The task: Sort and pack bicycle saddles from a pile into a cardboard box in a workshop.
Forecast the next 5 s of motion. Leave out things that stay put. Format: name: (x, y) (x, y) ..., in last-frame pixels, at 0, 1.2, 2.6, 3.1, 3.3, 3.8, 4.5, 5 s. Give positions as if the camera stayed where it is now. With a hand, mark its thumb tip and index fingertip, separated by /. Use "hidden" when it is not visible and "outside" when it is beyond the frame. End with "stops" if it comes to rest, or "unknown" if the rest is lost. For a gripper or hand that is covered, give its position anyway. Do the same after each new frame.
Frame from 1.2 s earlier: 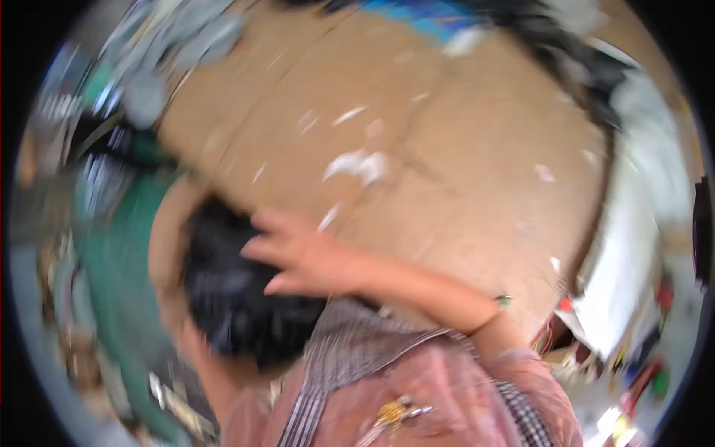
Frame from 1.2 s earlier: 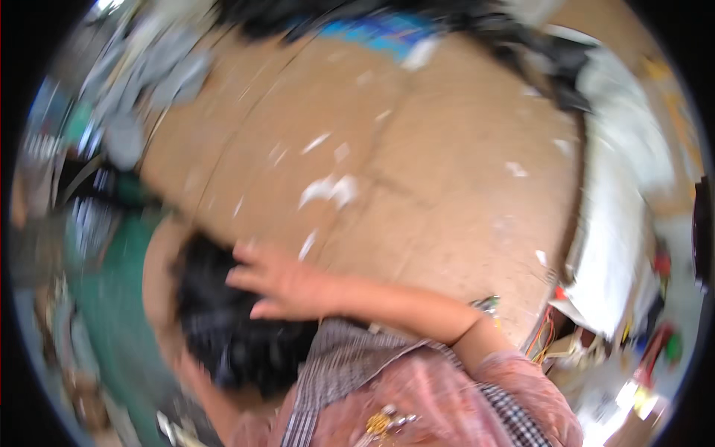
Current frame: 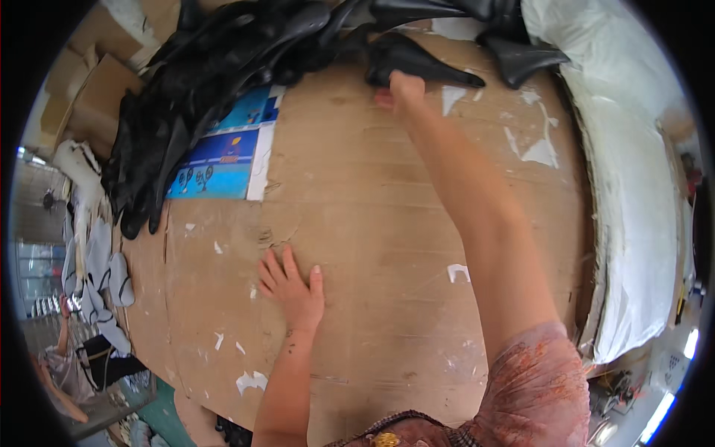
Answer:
black saddle shell: (416, 63) (472, 29) (527, 69) (279, 212) (229, 287) stops
wide heart-shaped black saddle: (520, 58) (520, 58) (516, 49) (390, 253) (393, 296) stops
narrow black saddle shell: hidden (491, 16) (491, 16) (491, 16) (491, 16) (484, 21) (481, 33) (555, 103)
right hand: (389, 74)/(392, 80) (505, 57)/(505, 54) (520, 55)/(511, 54) (373, 123)/(377, 103) (432, 22)/outside (461, 43)/(455, 31) (476, 43)/(494, 40) (574, 90)/(570, 79)

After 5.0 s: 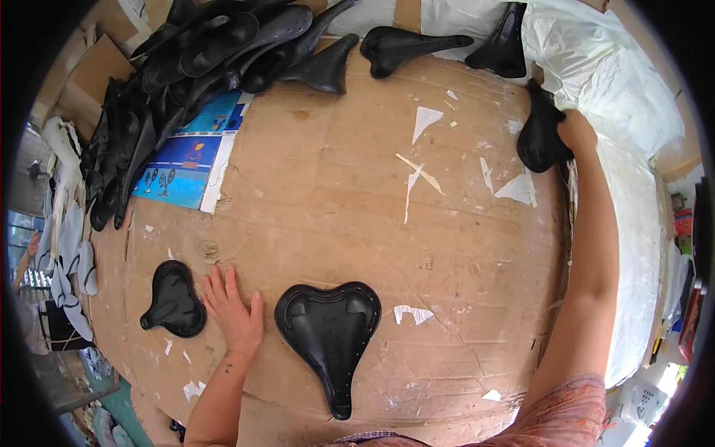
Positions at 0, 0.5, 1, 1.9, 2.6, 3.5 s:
narrow black saddle shell: (542, 134) (555, 127) (505, 143) (492, 180) (436, 96) (327, 380)
narrow black saddle shell: (402, 49) (402, 49) (402, 49) (336, 143) (209, 244) (268, 352)
narrow black saddle shell: (503, 47) (503, 47) (503, 47) (503, 47) (480, 77) (367, 363)
right hand: (565, 121)/(562, 110) (570, 105)/(566, 100) (535, 139)/(537, 123) (466, 131)/(455, 108) (466, 99)/(468, 94) (364, 383)/(365, 352)

